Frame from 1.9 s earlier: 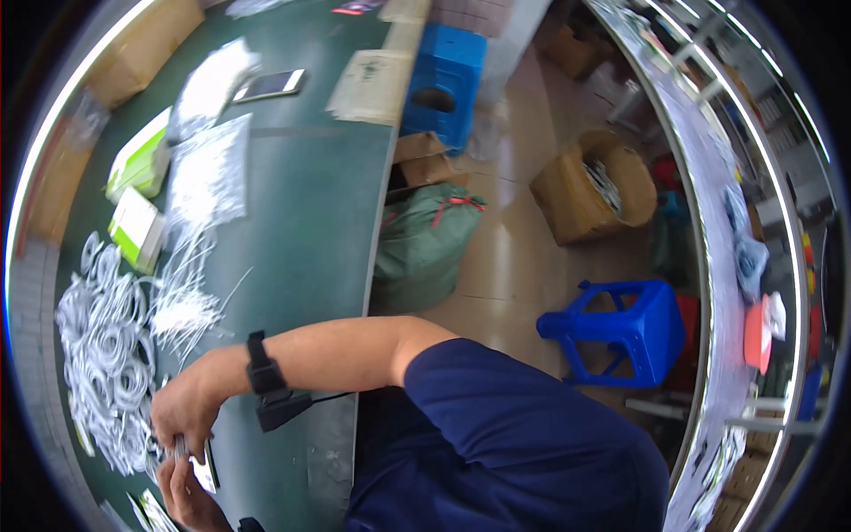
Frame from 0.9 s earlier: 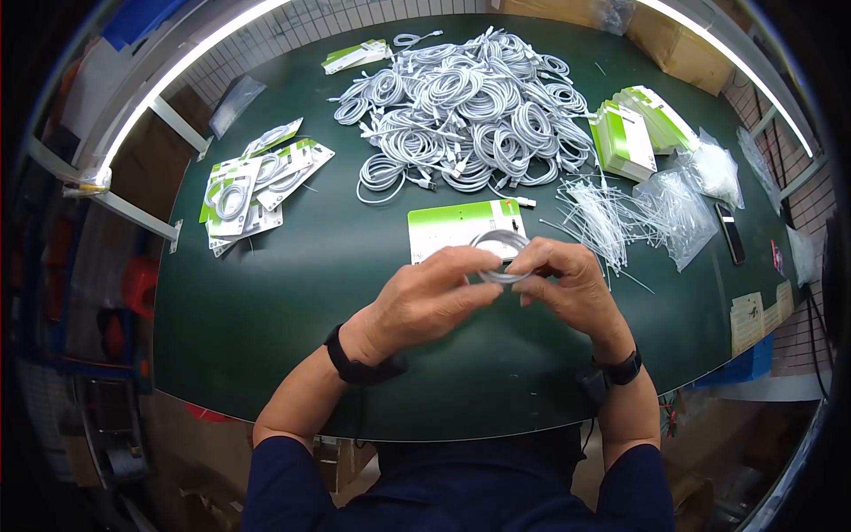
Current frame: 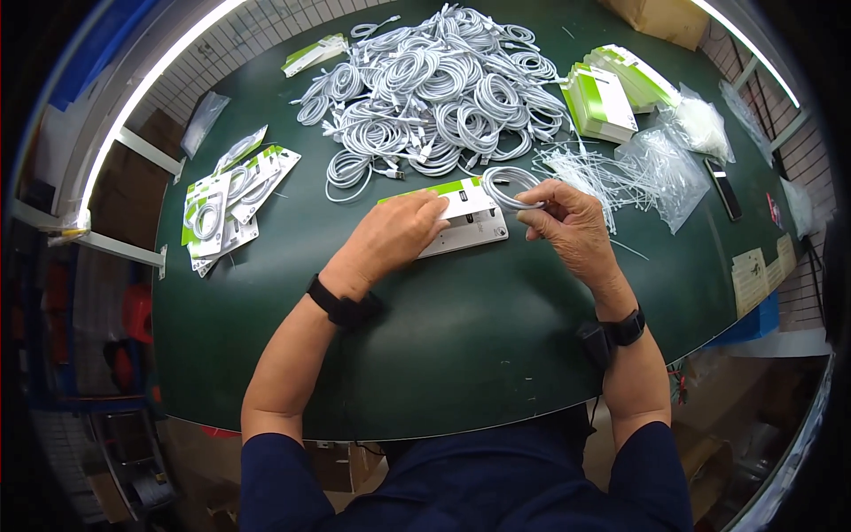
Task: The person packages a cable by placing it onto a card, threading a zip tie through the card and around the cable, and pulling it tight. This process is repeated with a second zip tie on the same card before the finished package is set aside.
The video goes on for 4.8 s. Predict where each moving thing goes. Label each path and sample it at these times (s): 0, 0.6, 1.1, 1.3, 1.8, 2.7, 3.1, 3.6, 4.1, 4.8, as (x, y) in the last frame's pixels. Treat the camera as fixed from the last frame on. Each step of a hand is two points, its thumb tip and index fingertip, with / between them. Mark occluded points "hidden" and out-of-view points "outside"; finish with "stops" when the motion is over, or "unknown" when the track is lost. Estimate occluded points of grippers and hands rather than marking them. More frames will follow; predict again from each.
coiled white USB cable: (512, 188) (468, 224) (474, 200) (466, 220) (464, 243) (451, 244) (452, 241) (451, 240) (448, 234) (421, 224)
green and white packaging card: (445, 202) (435, 222) (433, 269) (440, 281) (449, 255) (437, 247) (436, 242) (434, 242) (433, 233) (427, 229)
left hand: (435, 230)/(442, 198) (445, 284)/(445, 277) (453, 307)/(443, 285) (444, 289)/(459, 289) (450, 279)/(464, 267) (449, 254)/(457, 246) (445, 245)/(443, 235) (444, 243)/(445, 235) (441, 238)/(438, 229) (413, 229)/(409, 218)
right hand: (520, 218)/(517, 203) (482, 256)/(480, 238) (477, 235)/(480, 223) (473, 257)/(473, 243) (486, 286)/(478, 271) (469, 286)/(462, 269) (466, 283)/(459, 265) (466, 284)/(459, 265) (470, 279)/(462, 254) (562, 211)/(565, 208)

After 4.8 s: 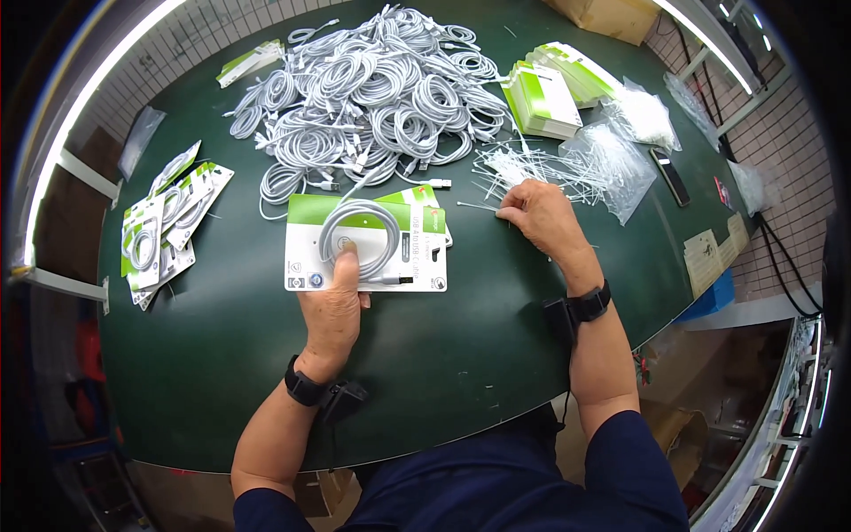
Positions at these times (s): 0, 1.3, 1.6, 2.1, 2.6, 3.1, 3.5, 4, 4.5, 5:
coiled white USB cable: (359, 239) hidden (381, 266) (380, 263) (474, 348) (524, 379) (539, 390) stops
green and white packaging card: (366, 245) hidden (382, 264) (380, 262) (447, 340) (454, 379) (459, 397) stops
white zip tie: (484, 207) (483, 228) (486, 226) (474, 231) (492, 199) (478, 249) (501, 317) (489, 314) (475, 321) (453, 354)
right hand: (505, 211)/(509, 209) (502, 229)/(505, 224) (504, 218)/(511, 214) (484, 233)/(491, 222) (501, 193)/(493, 191) (472, 251)/(457, 239) (471, 342)/(463, 324) (460, 345)/(453, 324) (452, 340)/(452, 329) (455, 358)/(448, 350)

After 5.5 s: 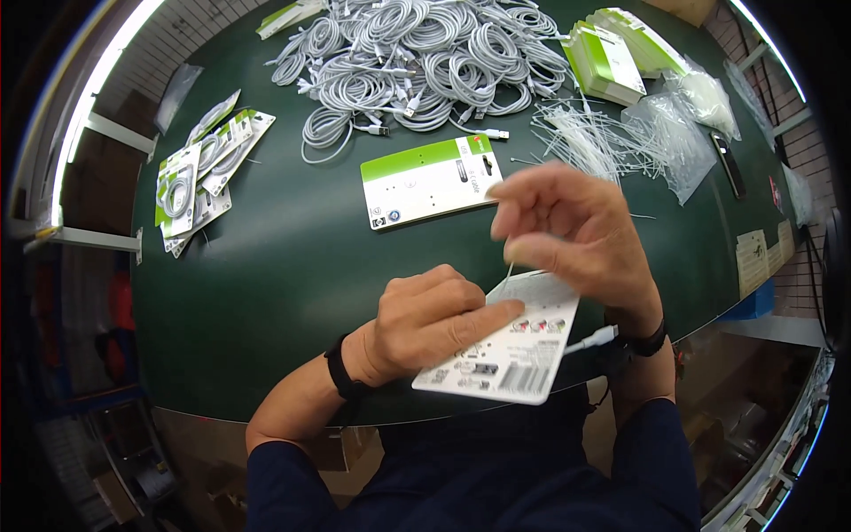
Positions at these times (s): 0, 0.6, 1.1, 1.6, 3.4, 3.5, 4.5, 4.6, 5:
coiled white USB cable: (592, 339) (480, 138) (467, 133) (483, 142) (471, 124) (467, 127) (468, 157) stops
green and white packaging card: (503, 339) (481, 140) (458, 131) (477, 140) (457, 130) (454, 133) (461, 148) stops
white zip tie: (509, 275) (488, 235) (470, 202) (484, 217) (482, 193) (477, 195) (477, 248) (476, 253) (477, 260)
left hand: (491, 321)/(511, 303) (465, 140)/(449, 132) (456, 139)/(440, 130) (475, 147)/(463, 141) (456, 159)/(457, 150) (451, 163)/(452, 153) (447, 166)/(437, 136) stops
right hand: (517, 266)/(509, 239) (499, 226)/(496, 216) (485, 237)/(483, 228) (519, 191)/(524, 178) (473, 187)/(477, 181) (469, 191)/(474, 184) (454, 231)/(477, 230) (450, 237)/(473, 236) (447, 249)/(467, 243)

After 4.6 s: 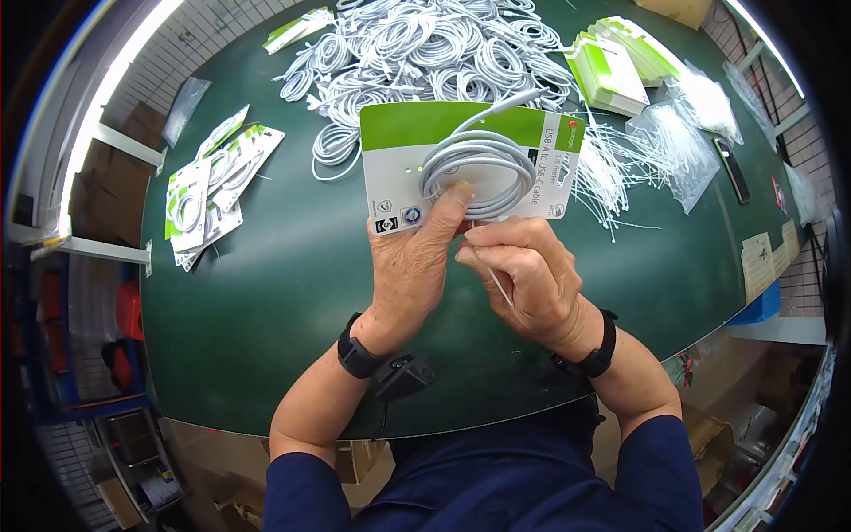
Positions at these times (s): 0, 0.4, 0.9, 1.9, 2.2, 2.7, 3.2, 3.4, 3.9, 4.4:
coiled white USB cable: (479, 176) (475, 173) (477, 175) (490, 177) (487, 177) (489, 177) (490, 177) (469, 180) (384, 156) (357, 155)
green and white packaging card: (472, 165) (471, 162) (475, 167) (485, 172) (480, 166) (483, 164) (483, 168) (471, 181) (404, 157) (376, 156)
white zip tie: (488, 269) (488, 275) (482, 265) (485, 213) (486, 220) (488, 224) (483, 218) hidden hidden hidden
left hand: (459, 188)/(448, 156) (460, 187)/(449, 154) (459, 188)/(453, 165) (476, 195)/(476, 182) (473, 194)/(472, 174) (473, 192)/(470, 170) (480, 199)/(480, 184) (448, 206)/(457, 186) (389, 179)/(399, 169) (363, 167)/(361, 151)
right hand: (462, 253)/(485, 252) (459, 265)/(479, 259) (467, 244)/(486, 239) (505, 227)/(488, 216) (510, 247)/(494, 236) (512, 243)/(499, 232) (501, 220)/(496, 213) (487, 232)/(491, 224) (439, 222)/(448, 212) (554, 120)/(558, 125)

